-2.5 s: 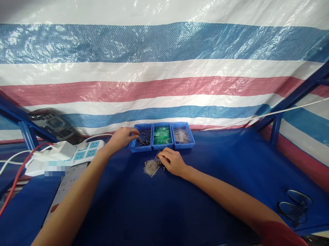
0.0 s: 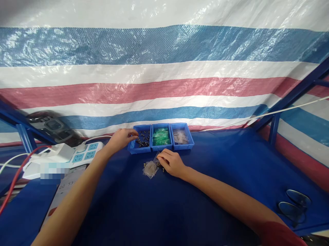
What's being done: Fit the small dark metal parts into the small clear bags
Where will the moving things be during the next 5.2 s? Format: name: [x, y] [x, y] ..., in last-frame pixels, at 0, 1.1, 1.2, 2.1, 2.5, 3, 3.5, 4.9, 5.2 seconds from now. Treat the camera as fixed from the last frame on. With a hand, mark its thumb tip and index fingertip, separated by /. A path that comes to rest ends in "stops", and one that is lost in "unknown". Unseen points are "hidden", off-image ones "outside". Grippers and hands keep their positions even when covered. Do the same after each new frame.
small clear plastic bag: [151, 169] [151, 169] [151, 169] [151, 169] [151, 169] [151, 169] [150, 171] [157, 154] [157, 156]
left hand: [138, 136]/[139, 136] [138, 136]/[139, 136] [138, 136]/[139, 136] [140, 137]/[141, 138] [139, 134]/[141, 132] [150, 149]/[151, 147] [149, 153]/[150, 151] [157, 159]/[157, 156] [155, 158]/[156, 158]
right hand: [160, 158]/[156, 159] [160, 158]/[156, 159] [160, 158]/[156, 159] [160, 158]/[156, 159] [160, 158]/[157, 159] [160, 159]/[158, 159] [152, 178]/[148, 164] [160, 156]/[161, 158] [162, 157]/[160, 157]

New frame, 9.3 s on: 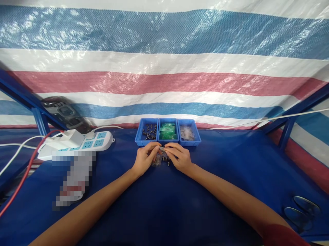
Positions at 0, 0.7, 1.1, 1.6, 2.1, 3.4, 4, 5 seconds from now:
small clear plastic bag: [162, 149] [163, 148] [164, 150] [165, 150] [164, 150] [165, 149] [164, 152] [177, 138]
left hand: [159, 148]/[161, 146] [161, 151]/[163, 145] [161, 151]/[163, 150] [162, 151]/[163, 150] [162, 152]/[161, 146] [163, 151]/[163, 148] [162, 152]/[162, 151] [153, 146]/[155, 142]
right hand: [169, 152]/[163, 151] [168, 151]/[165, 148] [167, 152]/[164, 150] [168, 150]/[165, 150] [168, 152]/[164, 151] [169, 150]/[165, 150] [168, 151]/[165, 151] [183, 140]/[179, 144]

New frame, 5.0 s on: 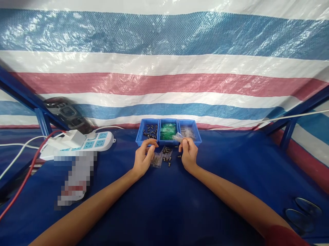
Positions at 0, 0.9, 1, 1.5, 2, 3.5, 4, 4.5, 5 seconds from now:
small clear plastic bag: [178, 138] [168, 150] [166, 149] [165, 152] [166, 150] stops
left hand: [154, 146]/[156, 142] [164, 154]/[166, 151] [164, 153]/[166, 153] [164, 153]/[166, 153] [163, 152]/[165, 151] [163, 153]/[165, 150] [162, 152]/[163, 150] [162, 153]/[164, 150] [162, 152]/[164, 145]
right hand: [184, 141]/[179, 144] [172, 150]/[167, 150] [171, 151]/[167, 150] [169, 151]/[166, 150] [169, 151]/[168, 151] [169, 151]/[167, 151] [168, 154]/[165, 148] [169, 152]/[167, 152] [168, 152]/[166, 152]

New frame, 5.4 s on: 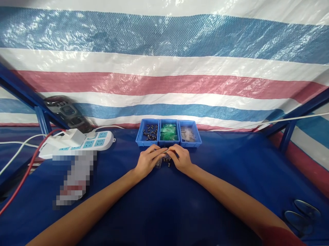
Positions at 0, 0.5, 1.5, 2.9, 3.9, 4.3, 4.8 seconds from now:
left hand: [163, 155]/[167, 150] [162, 155]/[163, 158] [163, 154]/[164, 153] [161, 154]/[163, 157] [163, 155]/[165, 152] [163, 155]/[163, 154] [162, 154]/[163, 152]

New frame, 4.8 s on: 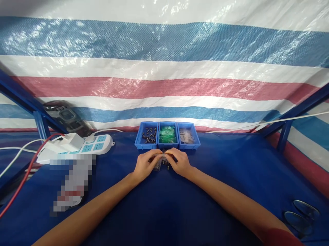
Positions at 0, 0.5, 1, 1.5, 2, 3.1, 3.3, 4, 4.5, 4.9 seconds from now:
small clear plastic bag: [163, 156] [164, 157] [163, 157] [164, 154] [164, 156] [163, 154] [165, 153] [163, 153] [164, 155] [179, 134]
left hand: [161, 157]/[162, 154] [160, 157]/[162, 156] [161, 157]/[161, 154] [161, 157]/[161, 156] [162, 157]/[162, 156] [162, 156]/[162, 155] [162, 155]/[162, 155] [162, 154]/[162, 154] [161, 154]/[161, 153] [158, 150]/[161, 152]
right hand: [167, 156]/[165, 155] [170, 155]/[165, 155] [167, 157]/[164, 155] [169, 154]/[165, 152] [167, 155]/[167, 157] [167, 155]/[164, 153] [168, 154]/[165, 153] [167, 157]/[161, 152] [168, 154]/[163, 150] [183, 133]/[181, 132]

